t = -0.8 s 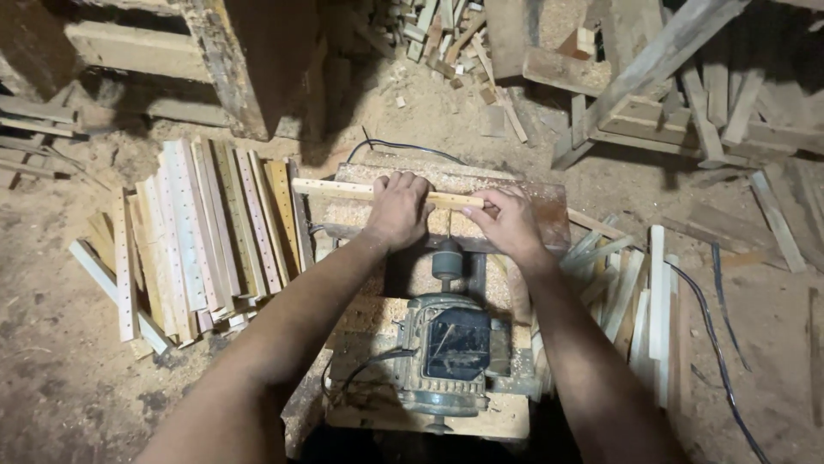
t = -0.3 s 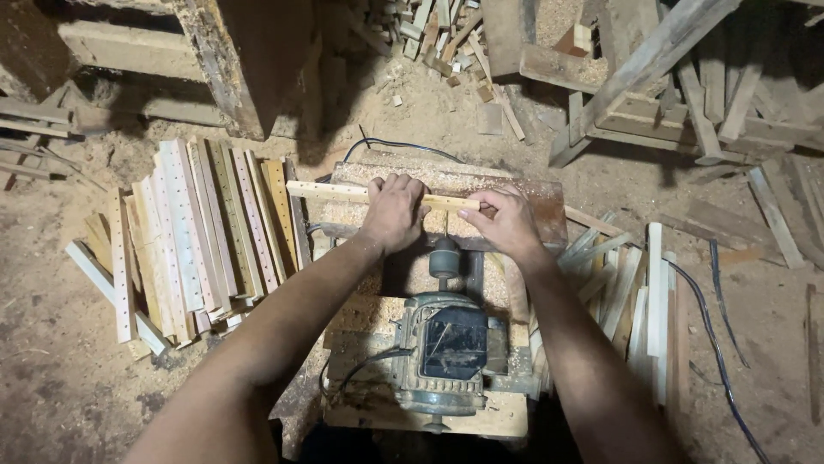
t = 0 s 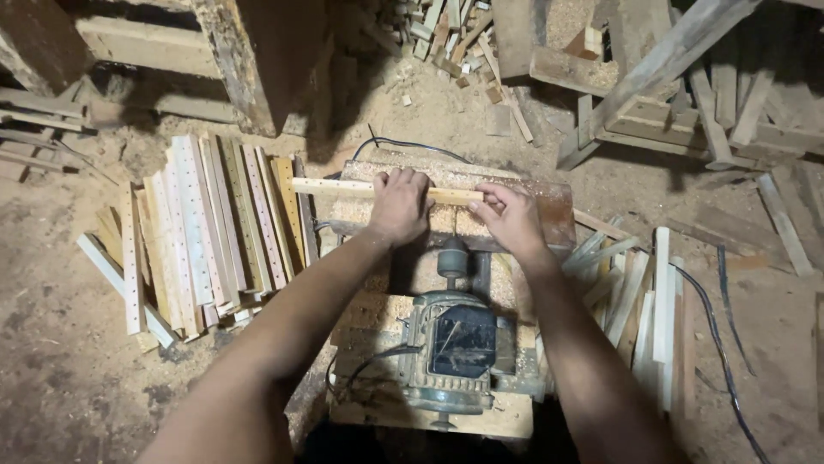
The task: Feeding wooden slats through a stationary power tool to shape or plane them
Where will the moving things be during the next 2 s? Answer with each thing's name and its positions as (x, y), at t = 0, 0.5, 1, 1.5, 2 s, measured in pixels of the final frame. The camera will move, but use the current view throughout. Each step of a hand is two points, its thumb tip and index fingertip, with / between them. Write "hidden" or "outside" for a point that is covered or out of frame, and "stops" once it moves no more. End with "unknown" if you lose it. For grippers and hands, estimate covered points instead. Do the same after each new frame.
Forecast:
pale wooden slat with drilled holes: (388, 192) (380, 193) (379, 194) (380, 190) (373, 201)
left hand: (432, 206)/(425, 194) (436, 206)/(431, 196) (436, 208)/(430, 199) (434, 204)/(428, 191) (361, 224)/(352, 204)
right hand: (472, 210)/(477, 193) (474, 211)/(475, 200) (472, 213)/(473, 202) (470, 206)/(470, 196) (463, 185)/(469, 178)

